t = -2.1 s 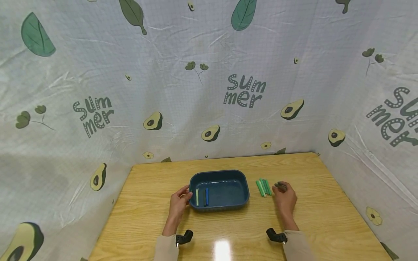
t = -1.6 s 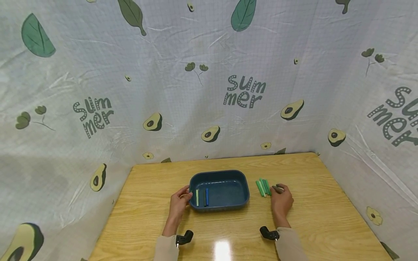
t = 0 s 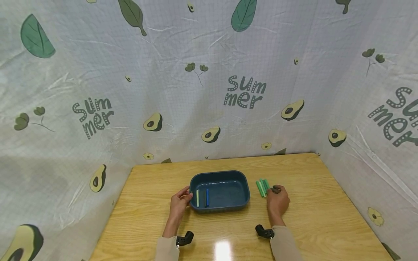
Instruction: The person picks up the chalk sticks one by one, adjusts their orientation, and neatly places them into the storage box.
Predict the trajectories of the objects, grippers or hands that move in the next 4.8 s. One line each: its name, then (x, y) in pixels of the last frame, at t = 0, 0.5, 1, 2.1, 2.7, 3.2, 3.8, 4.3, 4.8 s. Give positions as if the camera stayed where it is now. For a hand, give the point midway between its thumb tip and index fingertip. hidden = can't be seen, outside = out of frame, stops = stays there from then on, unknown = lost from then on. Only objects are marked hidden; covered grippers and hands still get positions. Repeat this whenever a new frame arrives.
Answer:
green chalk stick: (268, 186) (271, 185) (270, 183) (258, 183) (250, 181) (240, 182) (228, 182) (220, 184) (215, 189)
right hand: (270, 187) (270, 186) (270, 184) (257, 181) (248, 177) (239, 177) (227, 178) (219, 180) (212, 186)

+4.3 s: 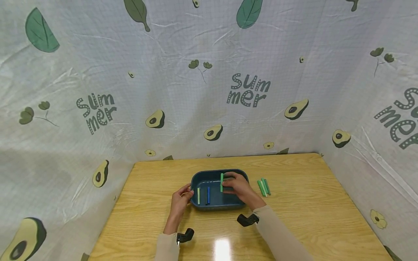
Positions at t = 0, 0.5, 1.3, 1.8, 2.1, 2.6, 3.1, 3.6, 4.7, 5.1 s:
green chalk stick: (221, 183) (216, 188) (214, 193) stops
right hand: (220, 178) (214, 184) (212, 190) (212, 189) (215, 186) (224, 180) (241, 177) (258, 176) (274, 182) (273, 184)

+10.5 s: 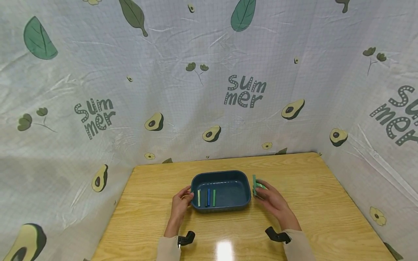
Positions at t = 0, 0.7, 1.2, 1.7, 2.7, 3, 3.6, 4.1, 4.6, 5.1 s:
dark green chalk stick: (254, 185) (242, 186) (234, 186) (226, 183) (219, 188) (219, 190) (219, 193) (226, 196) stops
right hand: (254, 184) (241, 182) (232, 181) (225, 177) (218, 183) (217, 186) (218, 189) (218, 185) (225, 180) (238, 176)

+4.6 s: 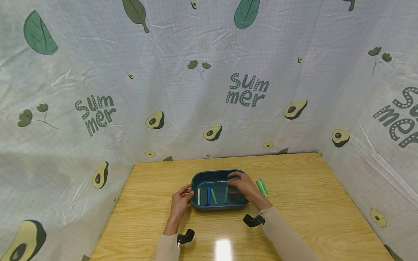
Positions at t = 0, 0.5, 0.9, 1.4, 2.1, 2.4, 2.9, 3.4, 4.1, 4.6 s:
right hand: (225, 179) (239, 175) (252, 174) (264, 178) (267, 185) stops

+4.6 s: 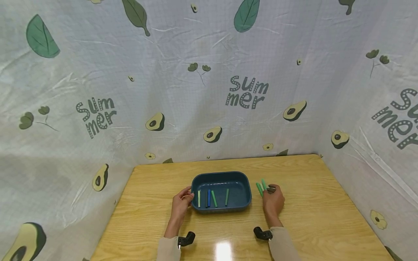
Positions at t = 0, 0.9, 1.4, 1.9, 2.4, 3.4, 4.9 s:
mint green chalk stick: (265, 186) (266, 185) (269, 185) (268, 183) (264, 182) (245, 184) (222, 192)
right hand: (266, 188) (265, 188) (265, 187) (265, 181) (262, 179) (243, 178) (220, 187)

